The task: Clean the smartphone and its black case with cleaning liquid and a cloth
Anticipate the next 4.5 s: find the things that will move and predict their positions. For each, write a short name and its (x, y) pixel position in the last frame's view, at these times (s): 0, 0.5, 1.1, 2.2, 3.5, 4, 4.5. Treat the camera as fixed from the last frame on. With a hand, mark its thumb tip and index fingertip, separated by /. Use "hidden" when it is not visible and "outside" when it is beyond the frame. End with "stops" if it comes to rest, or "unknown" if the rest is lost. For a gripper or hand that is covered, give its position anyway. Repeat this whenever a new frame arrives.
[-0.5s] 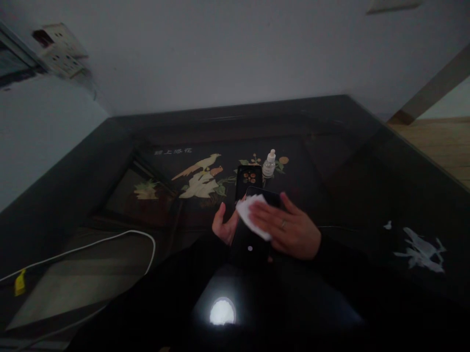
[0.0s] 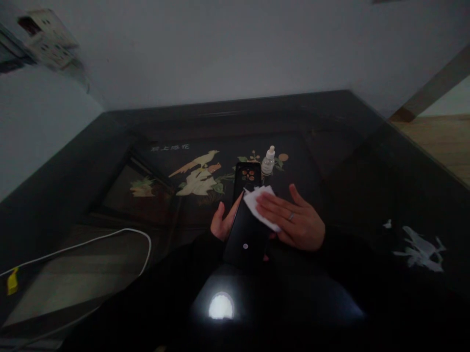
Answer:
dark blue smartphone: (250, 229) (247, 221) (247, 227) (250, 234) (242, 220) (242, 221) (250, 221)
white cleaning cloth: (261, 206) (244, 258) (266, 201) (271, 203) (247, 253) (252, 262) (237, 266)
left hand: (222, 200)/(246, 191) (221, 198)/(243, 191) (222, 198)/(243, 192) (232, 209)/(253, 200) (228, 199)/(246, 191) (226, 198)/(248, 191) (233, 204)/(260, 199)
right hand: (271, 237)/(253, 219) (268, 268)/(244, 247) (277, 236)/(257, 216) (285, 222)/(267, 203) (271, 288)/(244, 259) (281, 303)/(249, 267) (251, 296)/(229, 269)

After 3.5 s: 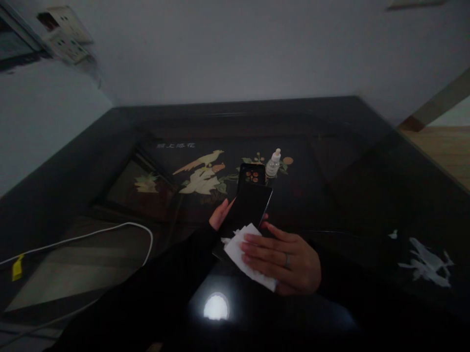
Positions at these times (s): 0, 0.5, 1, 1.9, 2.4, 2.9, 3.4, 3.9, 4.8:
dark blue smartphone: (244, 221) (244, 222) (252, 223) (247, 218) (255, 222) (260, 228) (261, 235) (263, 244) (262, 225)
white cleaning cloth: (248, 254) (254, 264) (237, 267) (245, 259) (239, 265) (240, 277) (250, 240) (264, 208) (245, 267)
left hand: (231, 199)/(250, 192) (229, 198)/(251, 192) (236, 204)/(263, 201) (226, 199)/(245, 190) (231, 201)/(252, 194) (234, 209)/(259, 203) unknown
right hand: (271, 291)/(245, 260) (281, 307)/(250, 269) (250, 298)/(229, 270) (261, 283)/(237, 263) (256, 293)/(231, 270) (262, 309)/(233, 279) (264, 268)/(241, 246) (271, 238)/(253, 217) (266, 287)/(240, 261)

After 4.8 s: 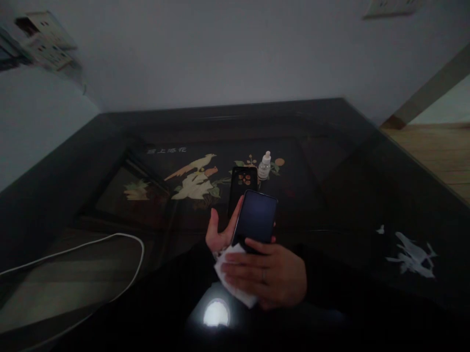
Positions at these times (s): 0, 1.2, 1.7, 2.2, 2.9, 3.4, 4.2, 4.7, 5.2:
dark blue smartphone: (253, 229) (248, 224) (245, 225) (244, 237) (242, 228) (249, 238) (238, 227) (245, 225) (232, 217)
white cleaning cloth: (235, 274) (240, 255) (239, 267) (252, 220) (241, 266) (255, 207) (253, 240) (236, 266) (277, 208)
left hand: (217, 210)/(246, 202) (212, 208)/(239, 199) (214, 208)/(236, 198) (217, 210)/(235, 198) (222, 208)/(236, 197) (234, 233)/(244, 205) (216, 205)/(230, 191) (211, 206)/(236, 198) (210, 203)/(220, 190)
right hand: (256, 294)/(231, 269) (259, 281)/(236, 256) (260, 288)/(236, 265) (262, 250)/(244, 229) (263, 294)/(238, 266) (266, 228)/(248, 209) (270, 272)/(247, 243) (252, 302)/(229, 273) (292, 202)/(276, 201)

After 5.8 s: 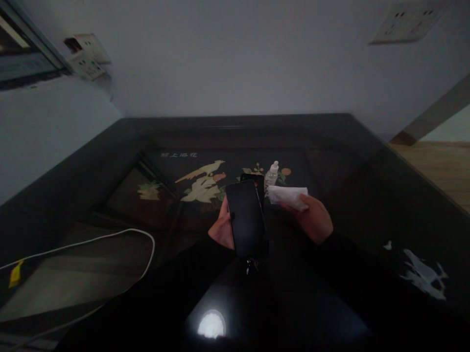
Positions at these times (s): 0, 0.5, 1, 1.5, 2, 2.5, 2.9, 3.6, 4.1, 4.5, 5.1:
dark blue smartphone: (246, 218) (222, 222) (240, 232) (242, 226) (244, 223) (250, 225) (249, 226) (249, 226) (247, 225) (244, 223) (249, 224)
white cleaning cloth: (288, 198) (288, 201) (289, 201) (244, 243) (261, 225) (241, 253) (256, 237) (248, 282) (262, 228) (267, 240) (243, 263)
left hand: (230, 212)/(230, 193) (206, 205)/(243, 200) (229, 205)/(246, 200) (225, 205)/(241, 197) (222, 206)/(239, 196) (220, 210)/(241, 203) (218, 209)/(242, 201) (216, 205)/(247, 197) (217, 206)/(242, 195) (217, 205)/(239, 196) (219, 206)/(245, 198)
right hand: (300, 194)/(292, 196) (286, 204)/(281, 196) (288, 202)/(282, 198) (252, 261)/(236, 247) (267, 245)/(254, 230) (253, 273)/(235, 257) (265, 259)/(251, 238) (270, 318)/(245, 286) (273, 249)/(256, 232) (279, 271)/(258, 251) (258, 291)/(237, 271)

